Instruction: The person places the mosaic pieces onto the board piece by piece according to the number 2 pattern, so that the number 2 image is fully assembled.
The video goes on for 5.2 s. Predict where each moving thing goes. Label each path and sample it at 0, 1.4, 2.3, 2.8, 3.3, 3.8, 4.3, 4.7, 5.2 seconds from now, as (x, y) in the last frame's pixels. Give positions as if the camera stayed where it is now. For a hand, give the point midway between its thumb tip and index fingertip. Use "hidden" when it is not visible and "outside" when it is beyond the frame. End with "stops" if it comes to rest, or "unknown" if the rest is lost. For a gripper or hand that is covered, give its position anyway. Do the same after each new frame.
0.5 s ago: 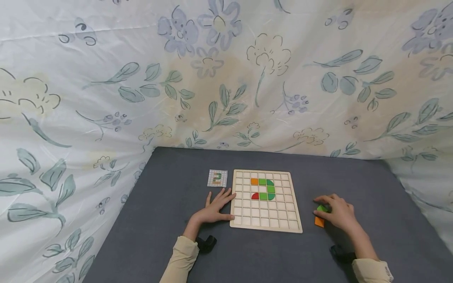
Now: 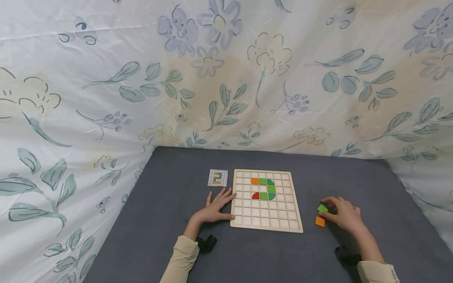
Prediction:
green square mosaic tile: (323, 208) (321, 207) (314, 203) (302, 197) (291, 196) (279, 197) (269, 198) (263, 200) (258, 202)
right hand: (323, 209) (322, 209) (319, 206) (306, 199) (294, 198) (282, 198) (272, 200) (266, 202) (261, 204)

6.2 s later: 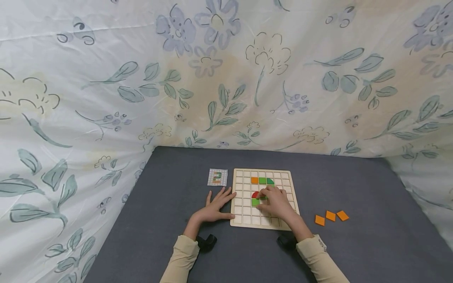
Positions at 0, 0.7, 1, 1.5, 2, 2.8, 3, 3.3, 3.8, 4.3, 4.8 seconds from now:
right hand: (258, 205) (259, 205) (262, 204) (269, 205) (280, 206) (297, 209) (301, 210) (307, 212) (315, 214) (328, 216) (338, 219)

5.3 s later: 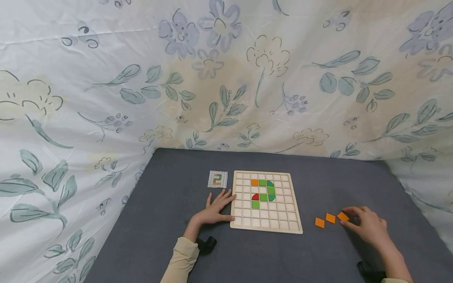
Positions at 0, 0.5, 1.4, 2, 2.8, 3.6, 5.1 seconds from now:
orange square mosaic tile: (343, 217) (343, 217) (323, 207) (308, 203) (292, 202) (275, 204) (257, 212)
right hand: (345, 219) (348, 221) (327, 210) (312, 205) (295, 205) (279, 207) (259, 214)

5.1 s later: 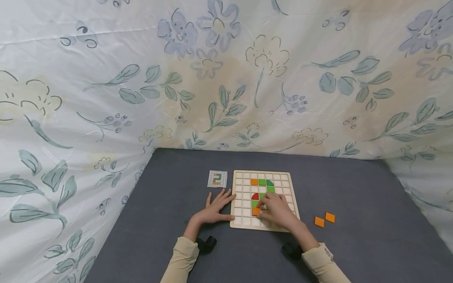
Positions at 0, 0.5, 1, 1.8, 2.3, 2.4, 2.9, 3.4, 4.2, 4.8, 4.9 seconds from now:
right hand: (259, 214) (258, 215) (259, 215) (273, 211) (283, 210) (286, 210) (296, 209) (308, 210) (326, 213) (334, 215) (335, 216)

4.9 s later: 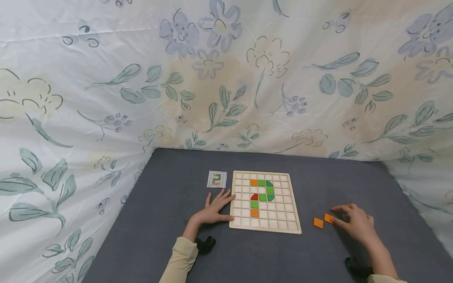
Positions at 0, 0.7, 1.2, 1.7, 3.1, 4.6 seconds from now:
orange square mosaic tile: (329, 219) (330, 218) (327, 213) (315, 206) (280, 204) (263, 213)
right hand: (334, 217) (334, 222) (332, 217) (319, 211) (283, 206) (267, 217)

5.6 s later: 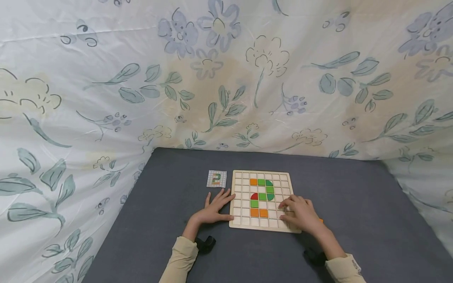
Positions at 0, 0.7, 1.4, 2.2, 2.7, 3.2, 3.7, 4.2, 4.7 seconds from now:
orange square mosaic tile: (321, 221) (321, 221) (321, 221) (318, 222) (318, 220) (309, 216) (300, 216) (293, 216) (283, 214)
right hand: (282, 215) (297, 216) (309, 220) (320, 226) (320, 224) (312, 220) (303, 219) (295, 218) (286, 217)

